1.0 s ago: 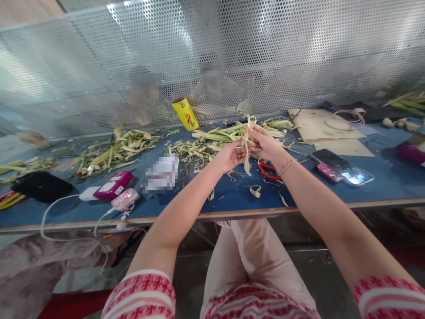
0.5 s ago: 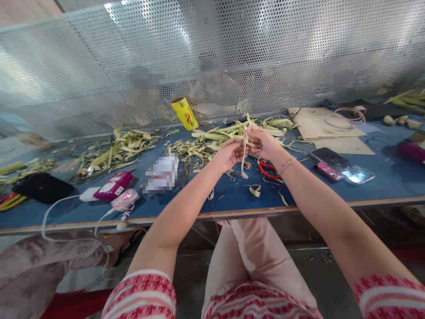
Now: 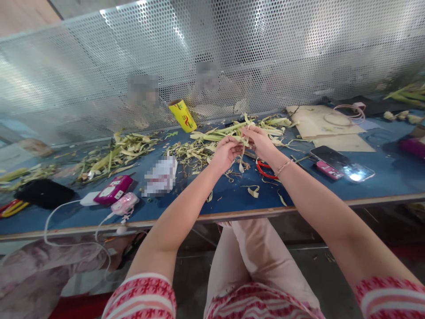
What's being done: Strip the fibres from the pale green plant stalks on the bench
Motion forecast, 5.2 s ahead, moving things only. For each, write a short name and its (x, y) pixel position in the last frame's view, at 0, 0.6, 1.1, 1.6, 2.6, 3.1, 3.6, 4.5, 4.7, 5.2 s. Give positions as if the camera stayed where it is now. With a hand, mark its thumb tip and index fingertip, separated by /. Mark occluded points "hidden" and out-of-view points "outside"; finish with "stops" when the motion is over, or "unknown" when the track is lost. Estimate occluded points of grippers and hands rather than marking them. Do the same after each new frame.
left hand: (238, 144)/(235, 143) (237, 140)/(235, 141) (239, 143)/(237, 142) (238, 135)/(238, 140) (228, 132)/(228, 140) (233, 133)/(232, 139) (237, 135)/(233, 148) (234, 133)/(230, 143) (234, 133)/(229, 142) unknown
right hand: (239, 126)/(245, 136) (242, 123)/(244, 137) (242, 122)/(242, 137) (236, 131)/(244, 141) (241, 125)/(235, 135) (239, 125)/(236, 136) (242, 123)/(239, 135) (238, 125)/(237, 137) (235, 126)/(235, 139) (240, 123)/(241, 137)

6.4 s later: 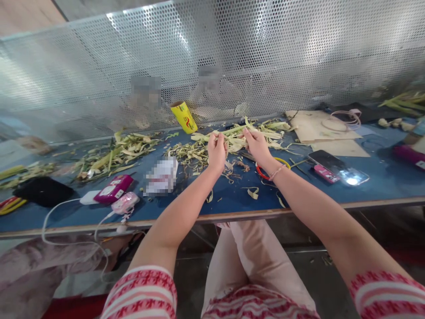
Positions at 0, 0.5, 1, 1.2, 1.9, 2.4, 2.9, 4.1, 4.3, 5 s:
left hand: (223, 130)/(223, 140) (221, 127)/(228, 124) (220, 129)/(227, 125) (218, 128)/(224, 126) (219, 130)/(227, 130) (219, 134)/(223, 133) (225, 131)/(224, 131) (232, 134)/(228, 134) (229, 130)/(229, 137) (236, 136)/(231, 146)
right hand: (243, 127)/(242, 139) (247, 128)/(242, 131) (244, 133)/(241, 128) (257, 119)/(245, 129) (248, 131)/(244, 138) (250, 129)/(246, 134) (244, 136)/(246, 132) (238, 141)/(230, 141) (236, 144)/(229, 146) (235, 148)/(232, 150)

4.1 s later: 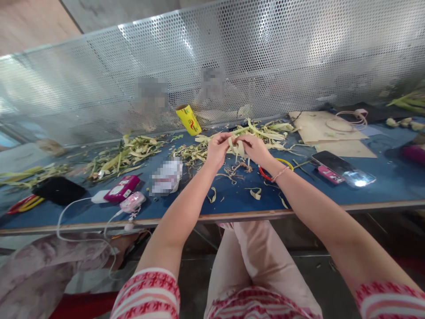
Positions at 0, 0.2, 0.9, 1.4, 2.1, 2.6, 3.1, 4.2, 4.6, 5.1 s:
pale green husk piece with fibres: (236, 145) (236, 147) (236, 150) (237, 150) (243, 141) stops
left hand: (235, 136)/(231, 136) (232, 132)/(232, 139) (239, 138)/(234, 147) (238, 136)/(233, 147) (241, 142)/(240, 145) (247, 148)/(243, 151) (238, 137)/(241, 146) (237, 147)/(234, 138) (242, 142)/(239, 141) (234, 135)/(230, 142)
right hand: (240, 143)/(233, 143) (239, 146)/(232, 147) (238, 149)/(235, 152) (239, 148)/(235, 151) (243, 136)/(247, 146) (245, 138)/(248, 145) (244, 138)/(249, 146) (246, 133)/(242, 136) (247, 134)/(245, 139) (244, 135)/(241, 139)

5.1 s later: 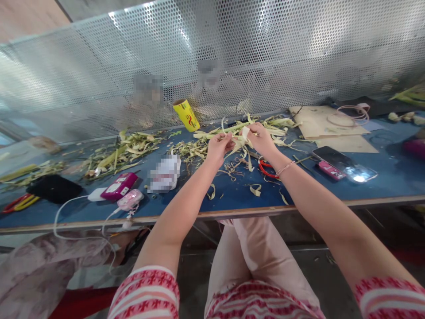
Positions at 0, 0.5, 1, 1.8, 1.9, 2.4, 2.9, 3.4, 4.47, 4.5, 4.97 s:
pale green husk piece with fibres: (246, 136) (240, 142) (241, 139) (243, 139) (242, 139) (241, 140) (239, 141) (244, 139) stops
left hand: (234, 130)/(229, 138) (239, 149)/(240, 152) (245, 146)/(242, 151) (237, 140)/(235, 136) (234, 135)/(235, 141) (250, 149)/(245, 145) (243, 155)/(244, 141) (239, 147)/(240, 141) (247, 143)/(246, 143) (247, 143)/(245, 142) (241, 141)/(239, 140)
right hand: (244, 131)/(240, 135) (238, 138)/(233, 140) (244, 135)/(240, 140) (247, 132)/(242, 136) (246, 133)/(240, 134) (244, 135)/(238, 137) (243, 138)/(236, 140) (244, 136)/(241, 137) (242, 128)/(241, 141) (242, 128)/(241, 142) (245, 124)/(245, 138)

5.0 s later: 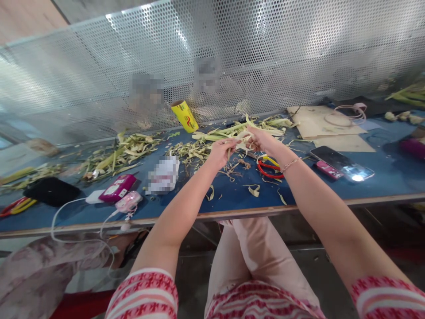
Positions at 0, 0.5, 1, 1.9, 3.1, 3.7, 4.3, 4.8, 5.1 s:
left hand: (239, 141)/(237, 141) (236, 141)/(235, 143) (239, 139)/(236, 139) (245, 145)/(245, 150) (244, 143)/(240, 146) stops
right hand: (243, 124)/(243, 139) (245, 138)/(247, 137) (246, 139)/(251, 145) (239, 137)/(240, 141) (246, 132)/(246, 133) (241, 136)/(245, 133) (241, 131)/(246, 129) (243, 130)/(246, 127) (248, 127)/(254, 119)

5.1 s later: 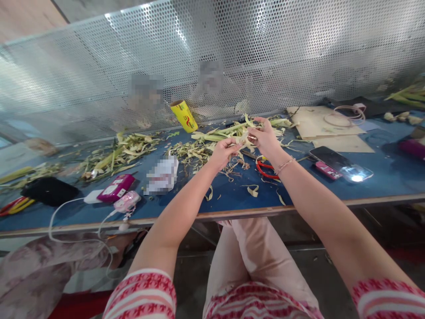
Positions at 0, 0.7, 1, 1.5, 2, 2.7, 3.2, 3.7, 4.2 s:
left hand: (245, 144)/(239, 146) (245, 154)/(240, 148) (238, 155)/(240, 143) (237, 148)/(238, 141) (238, 145)/(239, 141) (242, 145)/(241, 141) (239, 142)/(236, 138) (242, 143)/(237, 143) (243, 145)/(238, 146)
right hand: (247, 127)/(253, 120) (245, 141)/(239, 136) (243, 132)/(241, 132) (239, 135)/(242, 133) (239, 139)/(241, 136) (239, 141)/(238, 139) (242, 129)/(249, 141) (239, 128)/(241, 138) (239, 131)/(246, 139)

